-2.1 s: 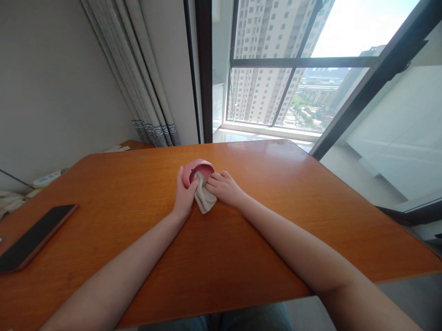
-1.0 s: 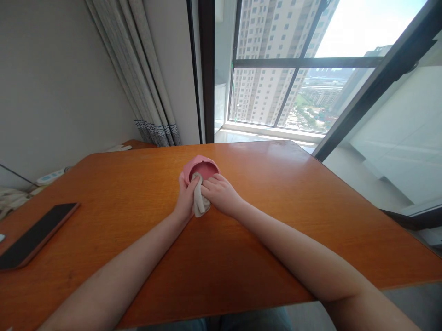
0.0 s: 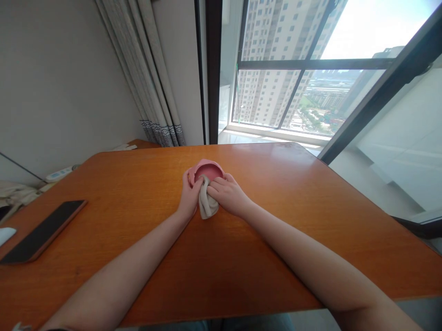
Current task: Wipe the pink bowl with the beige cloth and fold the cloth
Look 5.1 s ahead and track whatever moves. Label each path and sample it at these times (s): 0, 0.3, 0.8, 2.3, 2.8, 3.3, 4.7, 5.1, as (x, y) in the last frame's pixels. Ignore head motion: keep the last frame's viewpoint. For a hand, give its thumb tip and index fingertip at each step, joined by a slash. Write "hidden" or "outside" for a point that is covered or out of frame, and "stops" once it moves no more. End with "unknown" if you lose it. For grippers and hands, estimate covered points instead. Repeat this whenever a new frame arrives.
pink bowl: (207, 173) (205, 173) (208, 178) (199, 181) (196, 177) (201, 176) stops
beige cloth: (207, 199) (207, 198) (205, 205) (213, 184) (204, 197) (209, 195) (206, 194) (211, 194)
left hand: (202, 177)/(196, 170) (200, 176)/(196, 167) (203, 180)/(201, 168) (194, 176)/(196, 171) (188, 175)/(190, 173) (198, 176)/(201, 176) (192, 170)/(204, 173) (191, 170)/(199, 168)
right hand: (211, 190)/(211, 192) (213, 188)/(212, 191) (209, 198)/(209, 200) (216, 184)/(207, 178) (207, 199)/(197, 191) (210, 189)/(209, 190) stops

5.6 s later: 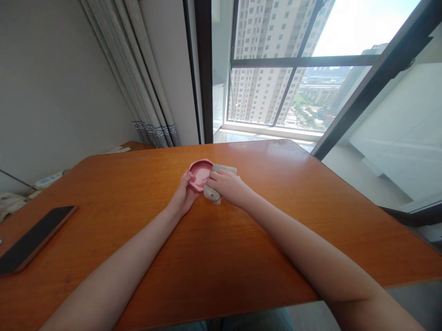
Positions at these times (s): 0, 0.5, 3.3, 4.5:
beige cloth: (215, 188) (203, 193) (203, 196) (212, 195)

